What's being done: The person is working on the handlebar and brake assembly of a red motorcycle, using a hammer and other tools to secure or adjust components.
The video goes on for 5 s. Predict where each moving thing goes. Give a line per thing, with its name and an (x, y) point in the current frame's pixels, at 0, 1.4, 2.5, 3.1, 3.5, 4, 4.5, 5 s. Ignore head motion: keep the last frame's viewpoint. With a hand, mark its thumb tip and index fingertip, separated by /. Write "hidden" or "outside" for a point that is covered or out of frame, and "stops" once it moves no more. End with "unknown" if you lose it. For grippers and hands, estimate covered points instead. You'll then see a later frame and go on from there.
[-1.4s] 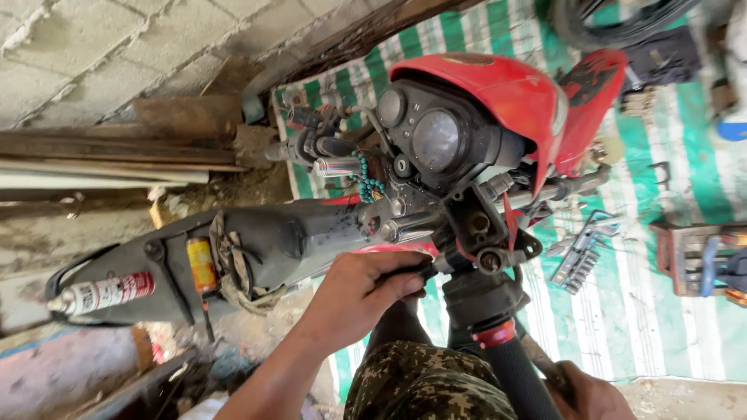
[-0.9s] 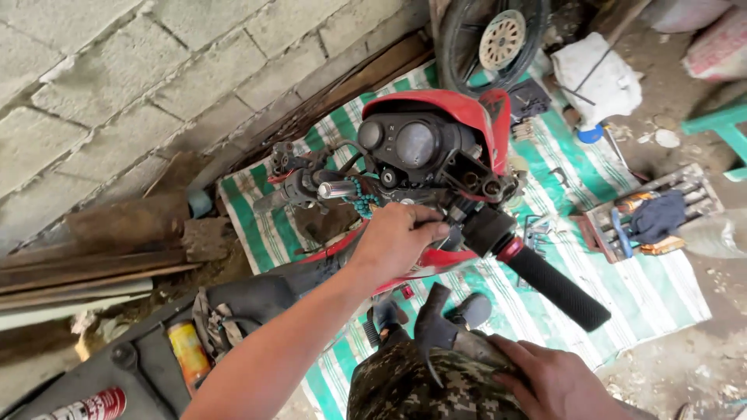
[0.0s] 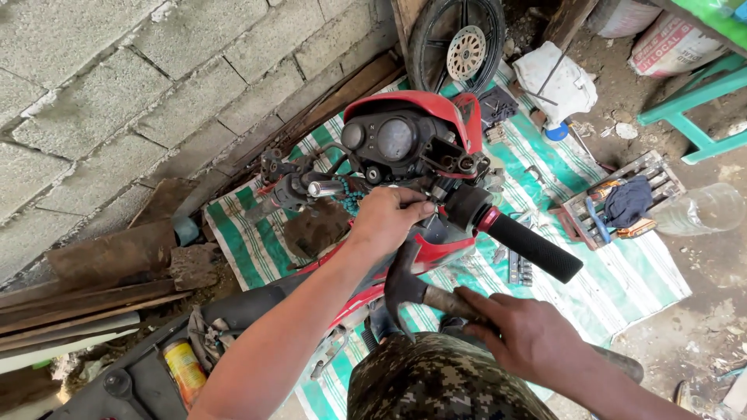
claw hammer: (449, 303) (448, 321) (447, 298) (443, 304) (443, 319) (438, 309) (450, 292) (443, 331)
right hand: (467, 331)/(457, 288) (465, 343)/(450, 302) (464, 326)/(452, 281) (462, 328)/(446, 286) (463, 339)/(443, 299) (453, 333)/(439, 293) (463, 320)/(455, 274) (465, 351)/(444, 312)

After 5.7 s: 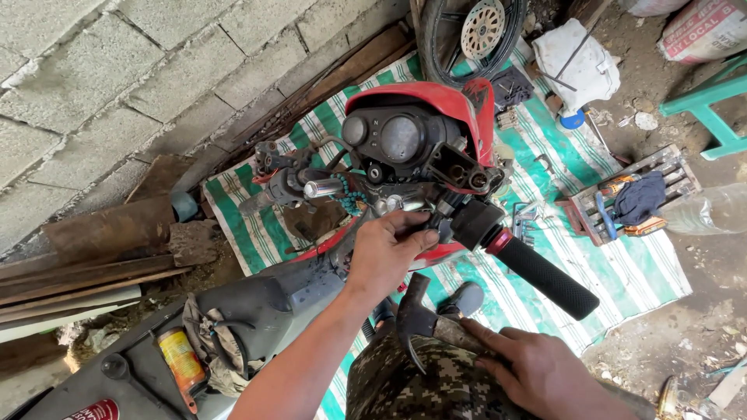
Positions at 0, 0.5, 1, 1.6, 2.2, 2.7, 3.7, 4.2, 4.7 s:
claw hammer: (459, 335) (449, 337) (455, 308) (450, 318) (443, 339) (446, 303) (446, 298) (438, 328) (480, 338)
black metal socket tool: (438, 220) (440, 222) (438, 222) (438, 221) (438, 222) (437, 219) (438, 219) (436, 222) (402, 250)
left hand: (434, 236)/(430, 222) (438, 232)/(432, 223) (441, 229)/(417, 203) (439, 228)/(409, 170) (439, 227)/(411, 171) (439, 225)/(411, 172) (440, 225)/(414, 173) (441, 228)/(419, 179) (424, 263)/(408, 236)
right hand: (479, 362)/(464, 320) (469, 367)/(456, 320) (475, 339)/(464, 289) (466, 350)/(457, 303) (462, 366)/(446, 318) (461, 334)/(456, 284) (460, 328)/(455, 282) (459, 354)/(446, 307) (490, 365)/(487, 327)

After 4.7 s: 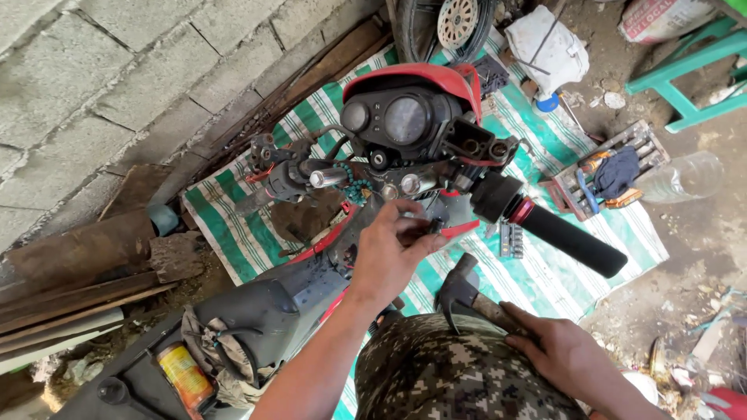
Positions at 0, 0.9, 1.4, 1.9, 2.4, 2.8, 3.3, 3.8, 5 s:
claw hammer: (496, 314) (478, 338) (479, 325) (476, 314) (474, 311) (496, 305) (510, 298) (487, 283) (541, 266)
black metal socket tool: (420, 229) (453, 199) (457, 205) (453, 206) (447, 216) (444, 210) (443, 204) (439, 214) (455, 211)
left hand: (445, 239)/(424, 215) (458, 211)/(457, 197) (447, 202)/(456, 195) (449, 199)/(449, 192) (443, 211)/(442, 205) (453, 218)/(437, 204) (454, 209)/(440, 207) (461, 213)/(437, 200) (426, 198)/(444, 212)
right hand: (510, 338)/(502, 303) (483, 365)/(494, 339) (488, 348)/(495, 324) (496, 344)/(490, 301) (497, 338)/(489, 300) (518, 331)/(511, 299) (545, 317)/(526, 286) (552, 308)/(564, 309) (545, 282)/(523, 265)

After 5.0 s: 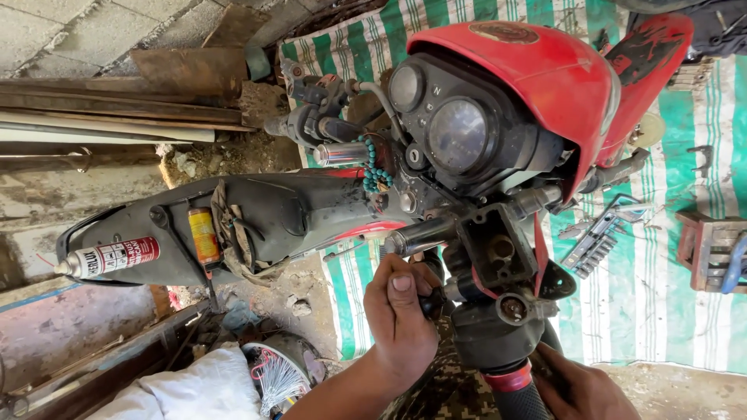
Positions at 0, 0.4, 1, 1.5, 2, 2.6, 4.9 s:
claw hammer: (546, 356) (549, 352) (550, 349) (545, 356) (504, 360) (457, 364) (458, 380)
black metal socket tool: (430, 304) (432, 299) (431, 295) (440, 287) (427, 283) (438, 284) (452, 294)
left hand: (401, 275)/(424, 290) (398, 285)/(420, 291) (402, 291)/(421, 290) (426, 284)/(428, 282) (435, 308)/(441, 269) (433, 284)/(440, 275) (448, 296)/(451, 279)

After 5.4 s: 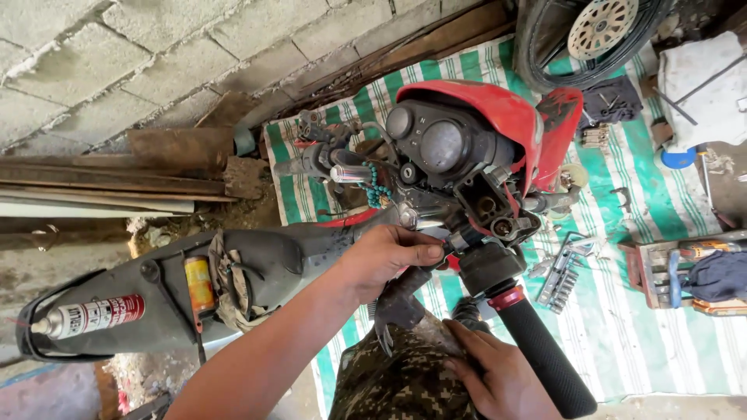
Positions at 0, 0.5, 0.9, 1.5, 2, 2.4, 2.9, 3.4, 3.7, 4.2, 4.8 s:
claw hammer: (441, 335) (431, 350) (437, 343) (438, 332) (428, 351) (430, 345) (427, 353) (434, 330) (431, 331) (436, 330) (435, 326)
right hand: (450, 362)/(448, 320) (442, 380)/(438, 334) (447, 373)/(445, 329) (448, 362)/(443, 319) (442, 377)/(434, 335) (446, 363)/(438, 319) (442, 382)/(431, 335) (446, 365)/(439, 319) stops

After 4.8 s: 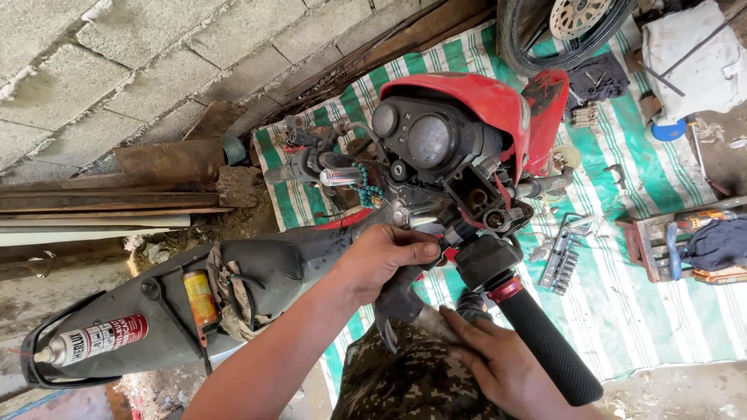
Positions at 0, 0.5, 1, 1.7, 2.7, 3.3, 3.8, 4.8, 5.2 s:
claw hammer: (439, 325) (439, 332) (429, 359) (439, 325) (439, 348) (436, 361) (443, 355) (423, 369) (436, 343)
black metal socket tool: (435, 253) (435, 258) (432, 259) (435, 254) (434, 256) (433, 257) (436, 259) (450, 247) (448, 254)
left hand: (437, 252)/(436, 250) (438, 254)/(438, 251) (436, 254)/(437, 250) (437, 253)/(437, 251) (435, 251)/(437, 248) (436, 251)/(436, 248) (437, 251)/(438, 247) (436, 233)/(462, 271) (449, 236)/(466, 267)
right hand: (454, 361)/(442, 317) (454, 361)/(441, 316) (451, 381)/(438, 333) (456, 359)/(444, 316) (461, 370)/(447, 325) (462, 380)/(448, 333) (463, 384)/(450, 336) (427, 403)/(438, 365) (434, 374)/(452, 339)

